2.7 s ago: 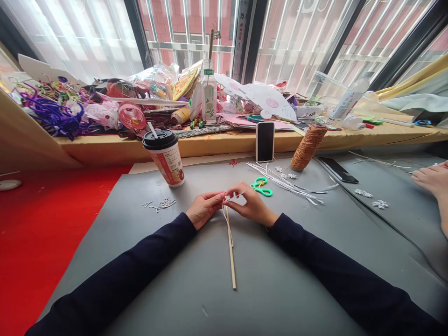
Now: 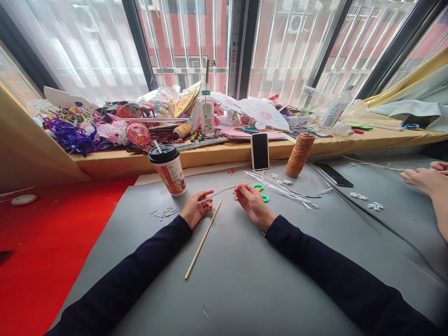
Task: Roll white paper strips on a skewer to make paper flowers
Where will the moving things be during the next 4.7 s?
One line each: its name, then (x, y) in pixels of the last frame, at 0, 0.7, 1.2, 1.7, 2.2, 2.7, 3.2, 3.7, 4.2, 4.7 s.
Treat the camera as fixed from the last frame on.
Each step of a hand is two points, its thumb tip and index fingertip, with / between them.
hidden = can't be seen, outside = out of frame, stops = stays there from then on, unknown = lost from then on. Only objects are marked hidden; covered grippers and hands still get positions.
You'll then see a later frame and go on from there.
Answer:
white paper strip: (223, 189) (215, 195) (224, 203) (228, 214) (227, 214) (226, 219) (228, 216) (228, 217) (229, 220) (229, 226)
left hand: (208, 193)/(216, 193) (217, 197)/(220, 200) (225, 205)/(228, 205) (230, 216)/(230, 217) (230, 214)/(229, 213) (232, 217)/(230, 216) (232, 217)/(230, 217) (232, 215)/(231, 216) (232, 218)/(231, 219) (232, 223)/(231, 223)
right hand: (241, 187)/(239, 189) (223, 204)/(218, 200) (233, 208)/(223, 200) (232, 217)/(232, 209) (233, 216)/(232, 209) (232, 215)/(234, 212) (233, 213)/(233, 212) (232, 213)/(232, 214) (233, 215)/(232, 214) (233, 219)/(233, 219)

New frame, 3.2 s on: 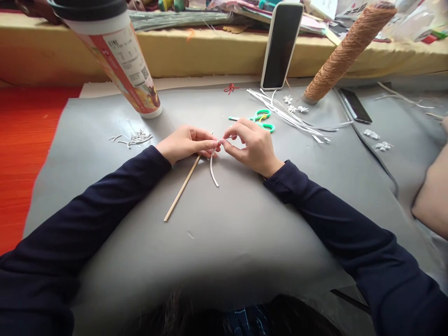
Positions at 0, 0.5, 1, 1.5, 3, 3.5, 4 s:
white paper strip: (218, 145) (218, 145) (219, 149) (218, 157) (214, 151) stops
right hand: (226, 141)/(226, 140) (225, 140)/(224, 142) (225, 143)/(224, 143) (224, 149)/(225, 150) (224, 142)/(219, 138) (228, 137)/(225, 139) (225, 138)/(226, 142)

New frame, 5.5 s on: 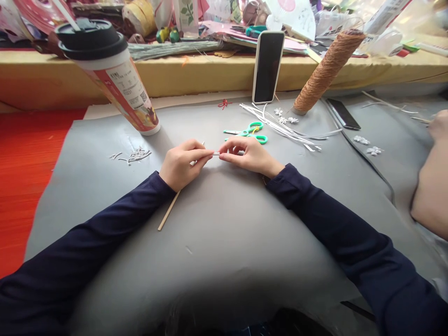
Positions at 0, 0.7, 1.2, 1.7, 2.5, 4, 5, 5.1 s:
white paper strip: (216, 154) (219, 160) (220, 170) (217, 176) (217, 176) (216, 177) (220, 173) (219, 172)
green scissors: (250, 133) (250, 133) (250, 133) (250, 133) (241, 154) (233, 168) (238, 158) (239, 154)
left hand: (210, 157)/(216, 154) (214, 163)/(218, 161) (217, 172)/(219, 172) (217, 178)/(219, 178) (216, 177)/(215, 179) (215, 178)/(214, 180) (216, 173)/(216, 175) (217, 172)/(216, 174)
right hand: (223, 156)/(220, 155) (226, 161)/(225, 164) (226, 174)/(229, 175) (233, 151)/(229, 143) (233, 164)/(231, 156) (231, 180)/(225, 177) (231, 166)/(225, 166) (230, 165)/(225, 162)

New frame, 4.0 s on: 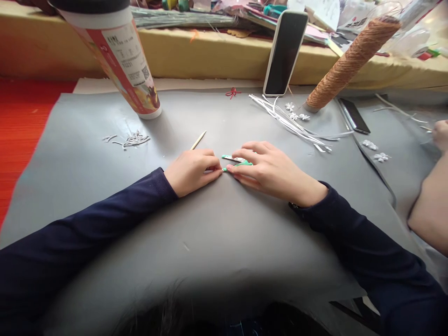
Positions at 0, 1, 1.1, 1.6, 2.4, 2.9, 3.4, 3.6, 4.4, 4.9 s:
white paper strip: (221, 171) (225, 166) (225, 165) (227, 164) (210, 161) (214, 150) (215, 147) (215, 147) (214, 152) (215, 151)
green scissors: (243, 161) (246, 152) (248, 148) (258, 123) stops
left hand: (220, 171)/(219, 173) (222, 166)/(221, 168) (223, 165)/(222, 167) (224, 164)/(223, 168) (217, 139)/(221, 146) (215, 136)/(220, 144) (215, 137)/(220, 141) (214, 137)/(219, 140) (215, 140)/(219, 144) (218, 146)/(220, 151)
right hand: (238, 174)/(231, 171) (239, 159)/(231, 159) (238, 158)/(232, 155) (231, 166)/(229, 165) (225, 148)/(221, 142) (223, 152)/(219, 145) (220, 153)/(220, 146) (219, 154)/(218, 148) (220, 157)/(217, 154) (218, 155)/(223, 135)

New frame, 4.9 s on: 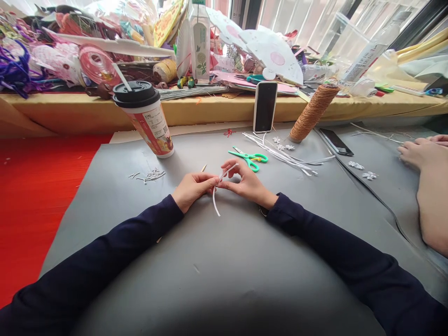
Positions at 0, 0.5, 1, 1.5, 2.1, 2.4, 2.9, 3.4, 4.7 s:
white paper strip: (218, 183) (213, 191) (220, 181) (219, 180) (220, 179) (220, 181) (220, 183) (220, 189) (220, 191)
left hand: (220, 179)/(221, 182) (222, 179)/(221, 184) (223, 181)/(221, 188) (220, 184)/(220, 181) (214, 185)/(219, 180) (212, 185)/(218, 183) (218, 194)/(217, 181) (217, 191)/(217, 189) (219, 194)/(215, 193)
right hand: (220, 186)/(223, 170) (226, 179)/(224, 166) (226, 183)/(223, 178) (227, 182)/(225, 179) (226, 182)/(229, 183) (226, 184)/(229, 186) (229, 185)/(230, 186) (225, 192)/(226, 189) (225, 193)/(231, 192)

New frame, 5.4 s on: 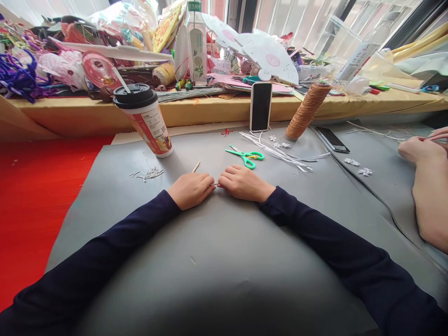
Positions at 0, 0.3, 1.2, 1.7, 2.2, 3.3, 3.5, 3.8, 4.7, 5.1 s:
white paper strip: (216, 186) (217, 185) (218, 186) (216, 185) (217, 187) (215, 157) (213, 163) (211, 167) (219, 184) (216, 182)
left hand: (214, 187)/(208, 188) (213, 186)/(208, 187) (214, 189)/(212, 184) (212, 188)/(214, 185) (214, 188)/(212, 186) (214, 173)/(213, 166) (218, 172)/(223, 185) (215, 172)/(219, 176) (219, 184)/(220, 189) (215, 176)/(218, 179)
right hand: (221, 185)/(226, 185) (220, 189)/(226, 186) (222, 186)/(228, 193) (221, 189)/(224, 187) (221, 187)/(227, 186) (226, 171)/(227, 185) (222, 173)/(220, 191) (223, 172)/(218, 176) (223, 182)/(223, 180) (221, 178)/(214, 175)

